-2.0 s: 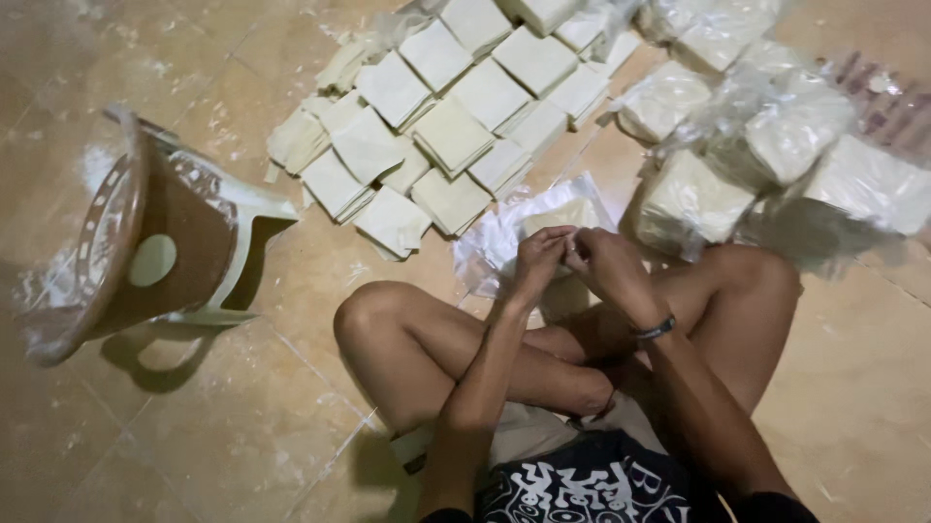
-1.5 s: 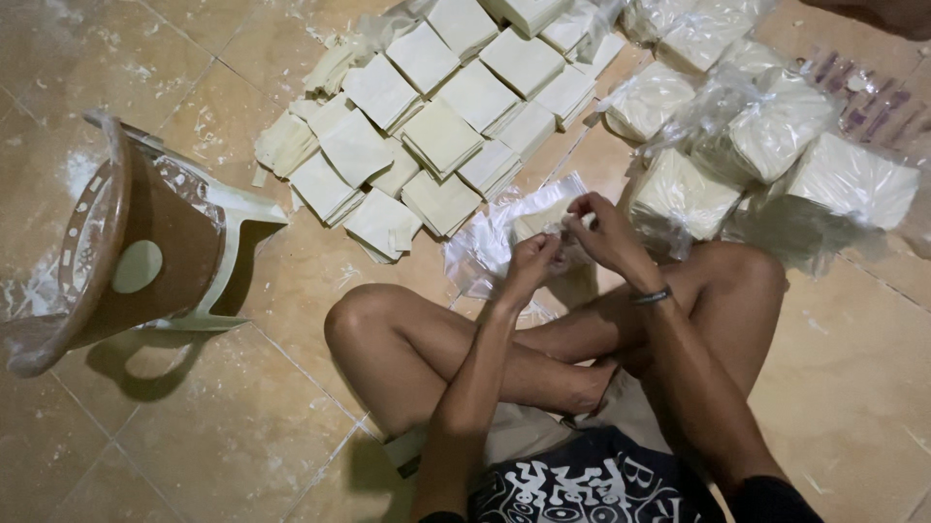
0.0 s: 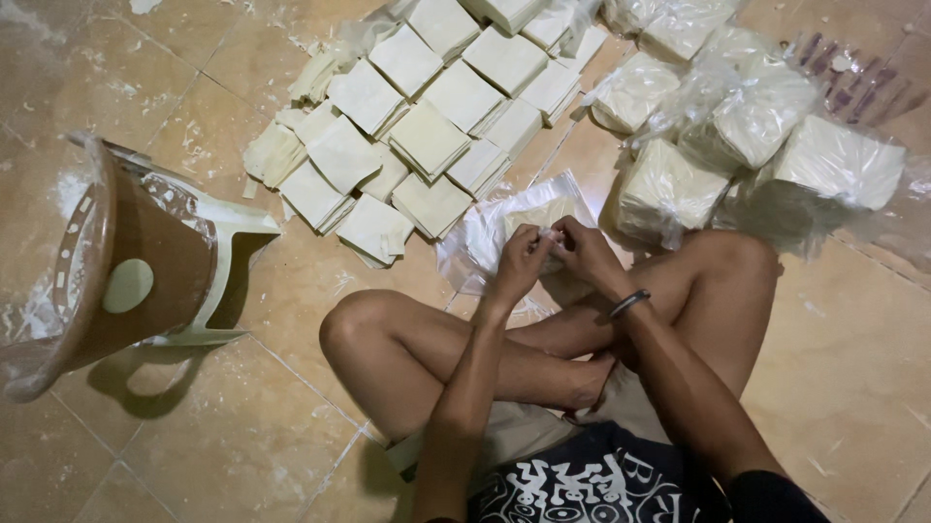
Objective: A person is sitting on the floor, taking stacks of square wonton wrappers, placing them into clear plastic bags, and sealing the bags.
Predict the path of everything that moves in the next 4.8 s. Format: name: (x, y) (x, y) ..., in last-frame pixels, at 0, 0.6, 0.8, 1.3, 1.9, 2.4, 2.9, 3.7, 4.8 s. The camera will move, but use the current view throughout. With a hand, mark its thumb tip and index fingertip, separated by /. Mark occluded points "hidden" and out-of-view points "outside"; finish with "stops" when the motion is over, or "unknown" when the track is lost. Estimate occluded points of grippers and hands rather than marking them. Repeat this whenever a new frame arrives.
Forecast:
left hand: (555, 240)/(553, 258) (562, 235)/(568, 248) (558, 236)/(563, 243) (546, 239)/(559, 238) (554, 253)/(542, 227) (542, 253)/(544, 250) (515, 229)/(528, 234) (518, 234)/(527, 246) (548, 238)/(553, 246)
right hand: (548, 255)/(552, 238) (555, 253)/(564, 243) (554, 255)/(560, 245) (558, 249)/(560, 240) (558, 249)/(558, 246) (559, 242)/(559, 245) (556, 234)/(553, 237) (533, 251)/(533, 253) (548, 234)/(550, 231)

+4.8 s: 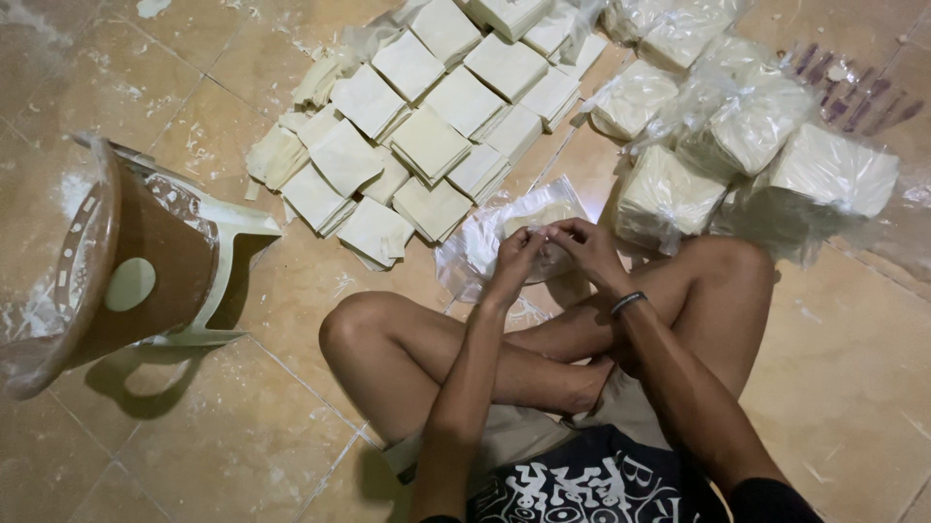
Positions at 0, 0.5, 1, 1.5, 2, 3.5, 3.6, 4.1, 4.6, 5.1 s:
left hand: (547, 240)/(552, 248) (551, 231)/(543, 247) (550, 237)/(550, 250) (539, 239)/(545, 241) (552, 282)/(546, 287) (533, 252)/(530, 244) (533, 247)/(537, 244) (539, 248)/(547, 249) (533, 251)/(541, 243) (531, 251)/(538, 248)
right hand: (547, 236)/(550, 233) (551, 263)/(550, 256) (547, 256)/(556, 241) (551, 253)/(552, 243) (568, 226)/(573, 228) (538, 251)/(545, 251) (533, 247)/(540, 250) (548, 240)/(534, 233) (546, 238)/(547, 239) (558, 234)/(556, 238)

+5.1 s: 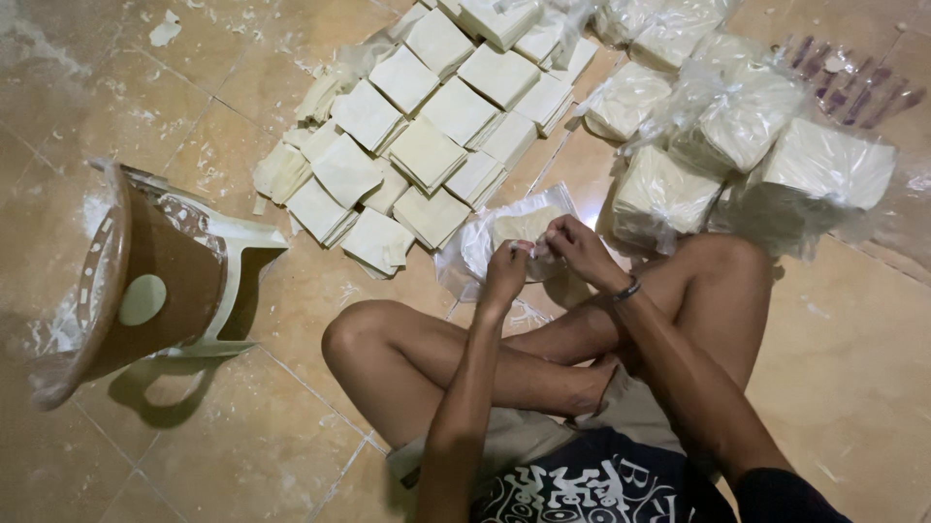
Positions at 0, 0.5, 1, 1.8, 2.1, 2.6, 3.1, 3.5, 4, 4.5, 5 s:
left hand: (525, 256)/(532, 252) (522, 258)/(529, 254) (530, 261)/(534, 257) (551, 285)/(532, 257) (522, 272)/(523, 261) (533, 274)/(534, 271) (543, 267)/(531, 276) (532, 279)/(521, 285) (517, 250)/(495, 260) (511, 260)/(487, 260) (517, 255)/(492, 217)
right hand: (550, 238)/(549, 242) (539, 268)/(540, 258) (536, 267)/(541, 266) (539, 262)/(536, 263) (540, 265)/(537, 264) (534, 268)/(531, 266) (541, 272)/(535, 266) (554, 266)/(553, 266) (528, 239)/(558, 250) (525, 250)/(553, 253) (542, 248)/(532, 221)

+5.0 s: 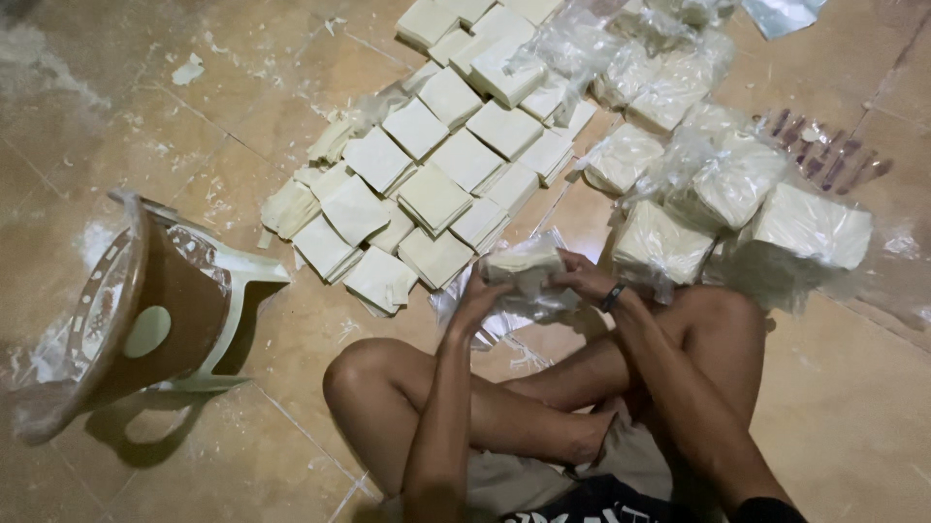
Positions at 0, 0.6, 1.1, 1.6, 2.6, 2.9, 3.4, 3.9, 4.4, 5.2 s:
clear bag filled with wonton wrappers: (522, 269) (533, 261) (550, 237) (566, 200) (622, 155) stops
left hand: (523, 301)/(498, 264) (531, 293)/(515, 263) (534, 230)/(514, 218) (520, 228)/(513, 235) (535, 310)/(535, 302) (525, 305)/(529, 300) (534, 324)/(524, 299) (500, 315)/(465, 299) (496, 281)/(497, 298) (492, 270)/(469, 274)
right hand: (545, 294)/(536, 268) (540, 278)/(540, 247) (557, 240)/(549, 242) (573, 211)/(564, 221) (578, 216)/(574, 217) (552, 294)/(573, 268) (568, 265)/(569, 266) (571, 258)/(576, 258) (556, 263)/(568, 241) (548, 279)/(547, 287)

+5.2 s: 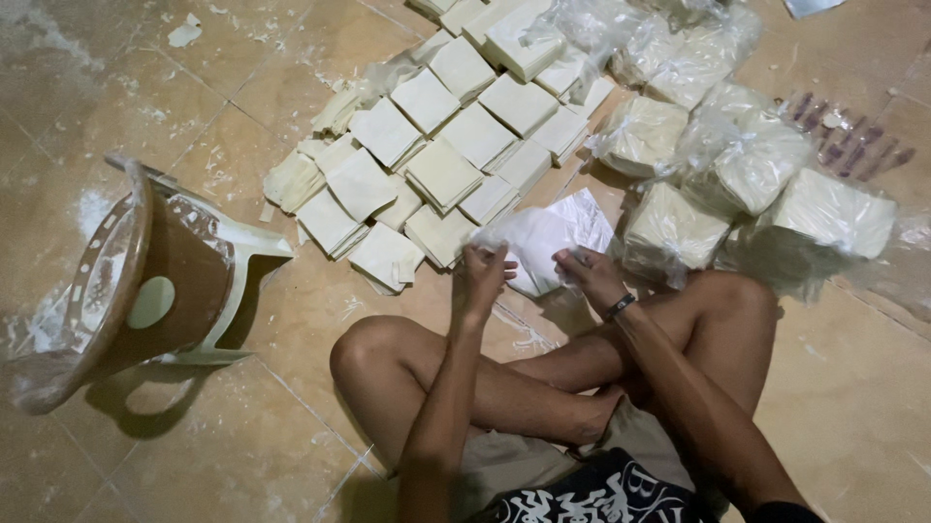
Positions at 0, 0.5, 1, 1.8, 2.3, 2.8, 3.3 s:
empty clear plastic bag: (527, 247) (558, 289) (568, 304) (570, 311) (574, 311) (571, 300) (569, 300)
left hand: (503, 249)/(479, 252) (556, 275)/(554, 276) (559, 271)/(552, 283) (568, 287)/(557, 302) (558, 277)/(561, 307) (576, 290)/(561, 276) (561, 273)/(562, 277)
right hand: (560, 259)/(558, 268) (571, 256)/(570, 269) (598, 260)/(594, 244) (570, 266)/(569, 273) (572, 262)/(571, 271) (570, 269)/(577, 269) (584, 265)/(585, 267)

